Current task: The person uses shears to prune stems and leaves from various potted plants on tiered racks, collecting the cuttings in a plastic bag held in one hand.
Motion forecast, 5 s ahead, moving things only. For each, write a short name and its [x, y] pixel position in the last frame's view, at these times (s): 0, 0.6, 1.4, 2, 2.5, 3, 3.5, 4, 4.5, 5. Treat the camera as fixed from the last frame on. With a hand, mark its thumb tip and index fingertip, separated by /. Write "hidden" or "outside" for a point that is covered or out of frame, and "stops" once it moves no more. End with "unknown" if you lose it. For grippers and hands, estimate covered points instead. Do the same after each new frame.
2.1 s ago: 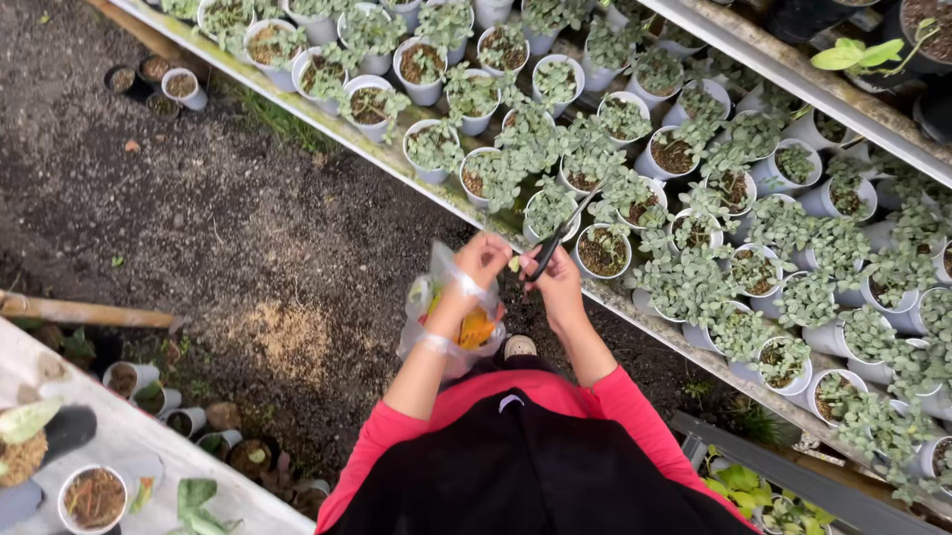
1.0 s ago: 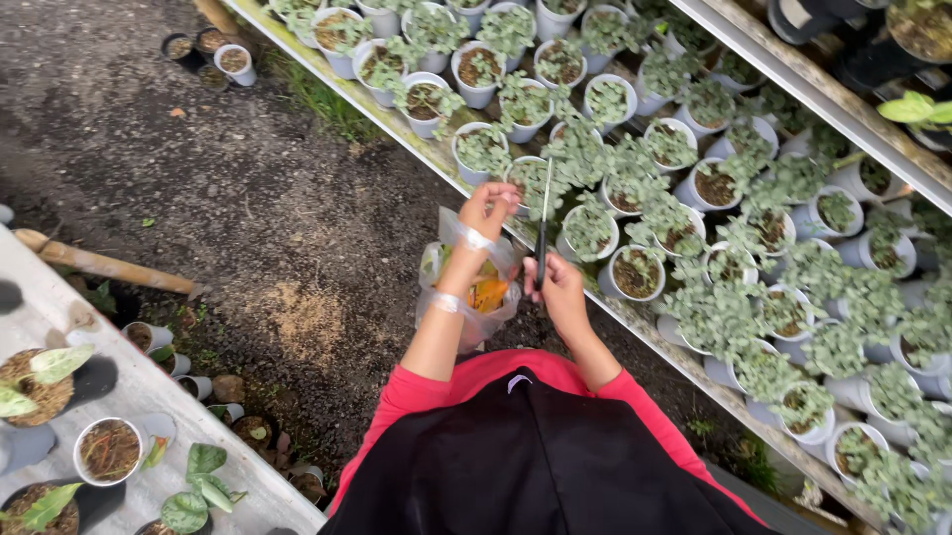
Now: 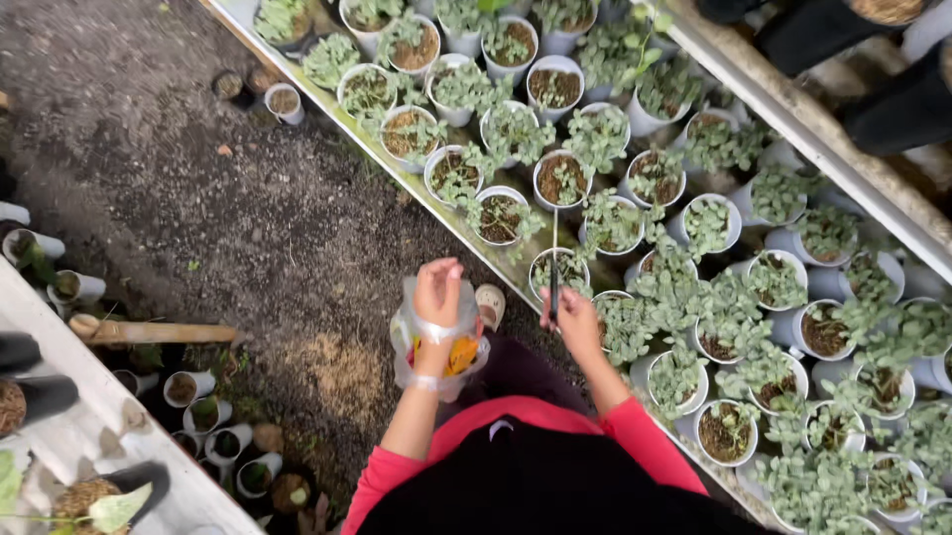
black-handled scissors: [553, 267] [448, 192] [447, 186] [455, 192] [438, 192] [430, 187] [437, 214] [494, 306] [533, 385] [507, 309]
clear plastic bag of cuttings: [440, 345] [442, 246] [429, 225] [434, 230] [431, 252] [410, 247] [412, 273] [449, 370] [472, 421] [447, 358]
left hand: [453, 269]/[452, 262] [458, 183]/[466, 181] [455, 180]/[462, 181] [463, 185]/[469, 185] [442, 179]/[448, 177] [439, 184]/[446, 179] [446, 210]/[455, 207] [506, 306]/[512, 304] [548, 383]/[557, 383] [518, 311]/[528, 309]
right hand: [541, 291]/[542, 307] [476, 221]/[473, 212] [529, 140]/[528, 137] [537, 145]/[538, 140] [482, 204]/[483, 194] [417, 256]/[416, 248] [417, 288]/[413, 280] [522, 379]/[516, 374] [564, 423]/[558, 414] [540, 344]/[532, 339]

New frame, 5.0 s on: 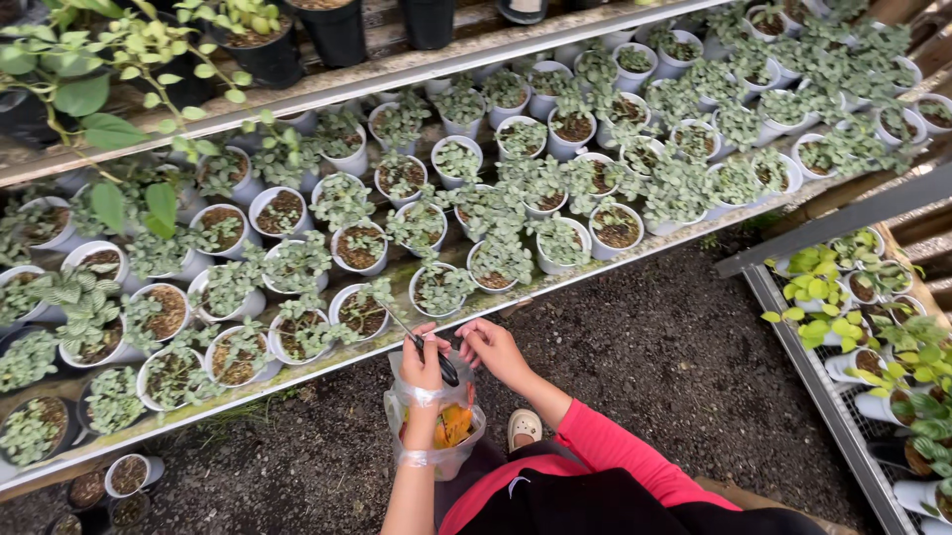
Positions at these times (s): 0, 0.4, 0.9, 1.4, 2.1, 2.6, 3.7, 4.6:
black-handled scissors: [422, 345] [344, 337] [314, 315] [312, 285] [309, 279] [312, 278] stops
clear plastic bag of cuttings: [436, 419] [354, 407] [328, 383] [323, 357] [310, 339] [312, 339] stops
left hand: [428, 336]/[432, 328] [350, 327]/[355, 321] [320, 305]/[327, 301] [320, 277]/[324, 272] [316, 272]/[320, 267] [319, 272]/[322, 266] stops
right hand: [463, 332]/[457, 336] [377, 306]/[373, 312] [358, 289]/[353, 294] [380, 223]/[376, 224] [345, 199]/[348, 194] [351, 199]/[355, 198] [358, 194]/[356, 195] [361, 211]/[353, 210]

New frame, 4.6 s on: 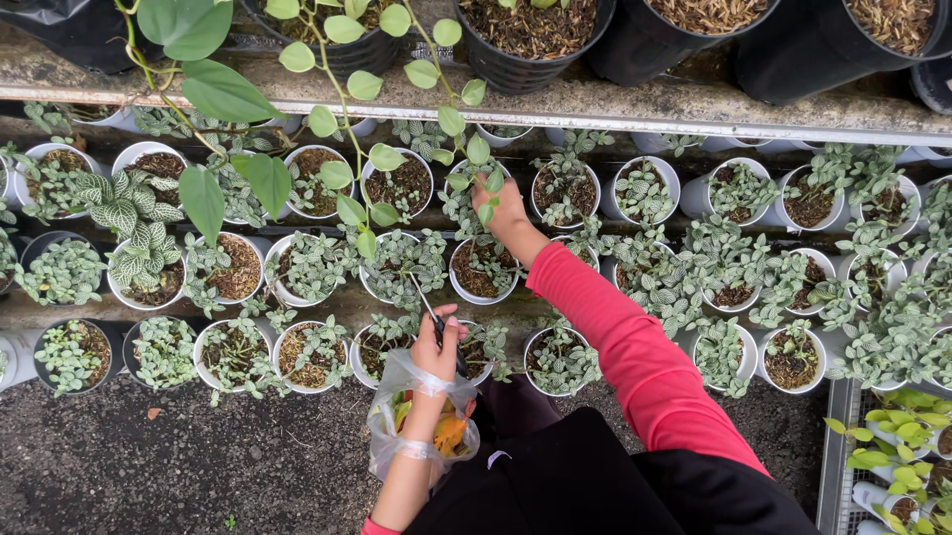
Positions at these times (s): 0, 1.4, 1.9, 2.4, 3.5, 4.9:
black-handled scissors: [439, 325] [389, 376] [317, 433] [264, 475] [259, 515] [407, 475]
clear plastic bag of cuttings: [424, 421] [387, 456] [332, 515] outside outside outside
left hand: [450, 318]/[455, 308] [397, 369]/[399, 355] [326, 423]/[326, 409] [265, 464]/[266, 447] [267, 508]/[268, 487] [428, 475]/[428, 454]
right hand: [494, 200]/[484, 194] [423, 398]/[416, 393] [365, 525]/[361, 521] outside outside/[289, 534] [434, 500]/[430, 497]

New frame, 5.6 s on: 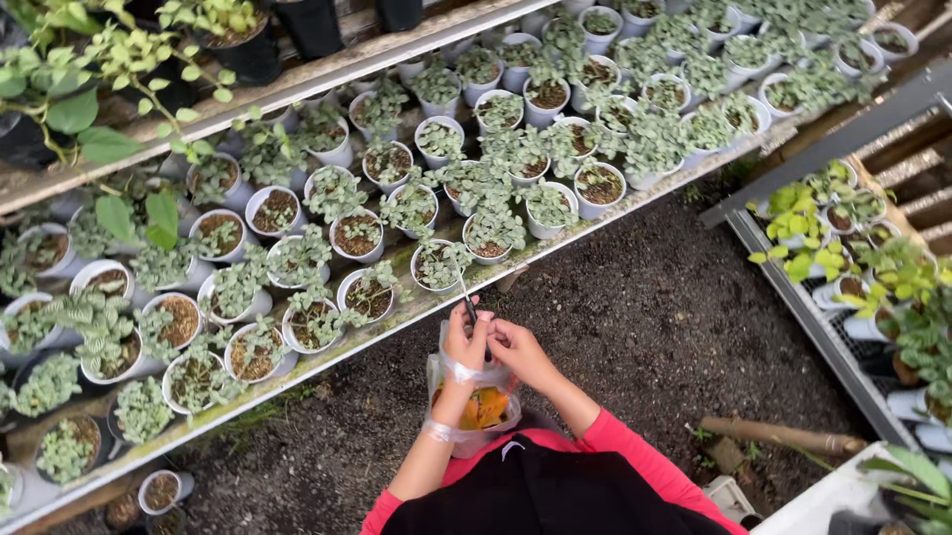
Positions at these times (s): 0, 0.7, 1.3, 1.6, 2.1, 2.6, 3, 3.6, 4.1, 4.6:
black-handled scissors: [472, 312] [455, 316] [441, 323] [416, 332] [322, 410] [274, 440] [239, 457] outside outside outside
clear plastic bag of cuttings: [473, 401] [436, 403] [424, 412] [417, 424] [358, 486] [320, 510] [292, 521] outside outside outside
left hand: [483, 317]/[476, 299] [467, 324]/[461, 307] [456, 331]/[449, 314] [431, 338]/[421, 323] [322, 406]/[321, 394] [274, 434]/[270, 422] [239, 450]/[230, 444] [162, 533]/[152, 527] outside outside
right hand: [486, 341]/[484, 343] [469, 349]/[465, 348] [455, 352]/[454, 355] [432, 361]/[430, 365] [347, 436]/[341, 440] [314, 435]/[302, 432] [257, 430]/[240, 388] [175, 505]/[161, 510] outside [62, 530]/outside

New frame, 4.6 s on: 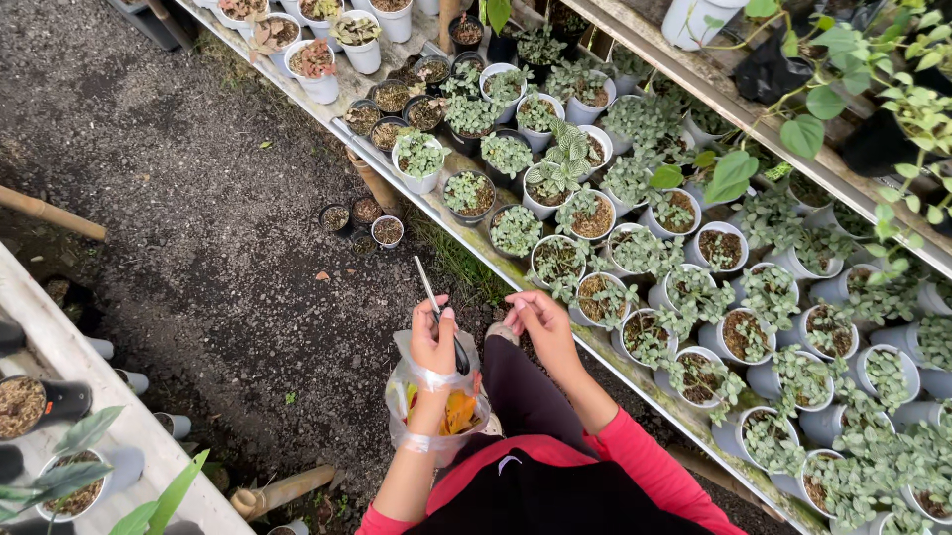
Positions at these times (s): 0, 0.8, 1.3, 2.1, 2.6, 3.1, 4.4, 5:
black-handled scissors: [440, 315] [457, 217] [459, 185] [460, 163] [462, 163] [457, 165] [427, 163] [438, 163]
clear plastic bag of cuttings: [437, 400] [454, 247] [450, 223] [436, 204] [436, 206] [433, 210] [418, 221] [431, 224]
left hand: [446, 311]/[444, 300] [458, 210]/[459, 203] [462, 178]/[463, 172] [465, 156]/[468, 152] [466, 158]/[469, 154] [462, 159]/[464, 155] [431, 145]/[430, 137] [444, 152]/[443, 144]
right hand: [519, 301]/[507, 297] [531, 190]/[524, 188] [513, 161]/[513, 157] [496, 153]/[499, 152] [496, 155]/[499, 153] [497, 165]/[498, 166] [437, 215]/[442, 217] [459, 205]/[461, 204]

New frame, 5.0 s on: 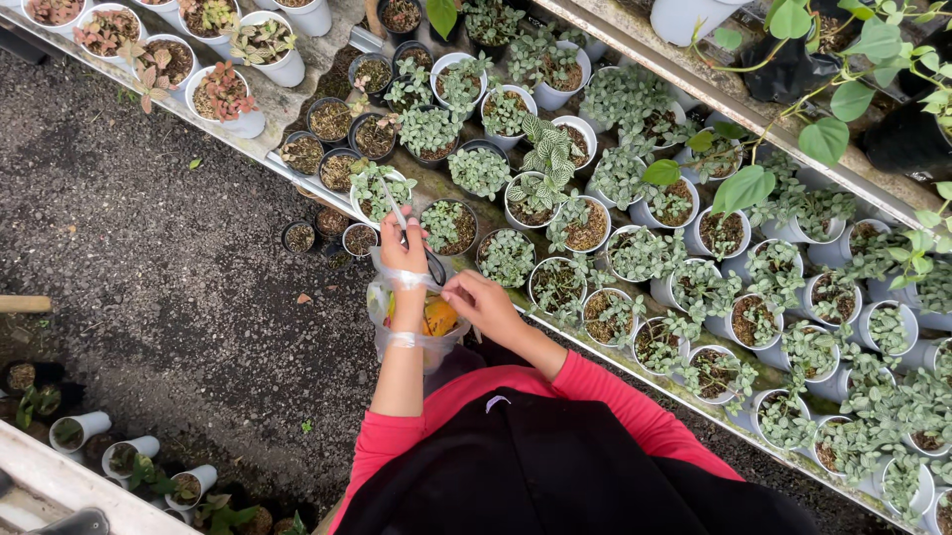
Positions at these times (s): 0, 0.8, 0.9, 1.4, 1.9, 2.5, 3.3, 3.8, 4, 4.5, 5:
black-handled scissors: [408, 235] [432, 242] [437, 249] [470, 277] [498, 282] [470, 287] [114, 288] outside outside outside outside
clear plastic bag of cuttings: [416, 309] [419, 324] [416, 326] [416, 331] [442, 326] [416, 357] [125, 375] outside outside outside outside
left hand: [411, 221]/[408, 210] [439, 238]/[440, 229] [445, 242]/[447, 235] [482, 270]/[486, 247] [510, 278]/[518, 261] [481, 281]/[490, 266] [103, 274]/[113, 258] outside outside outside outside
right hand: [445, 295]/[448, 294] [510, 249]/[506, 257] [519, 255]/[514, 265] [562, 291]/[557, 294] [574, 279]/[567, 282] [561, 270]/[553, 273] [285, 203]/[283, 210] [80, 181]/[82, 190] [13, 191]/[14, 199] outside outside

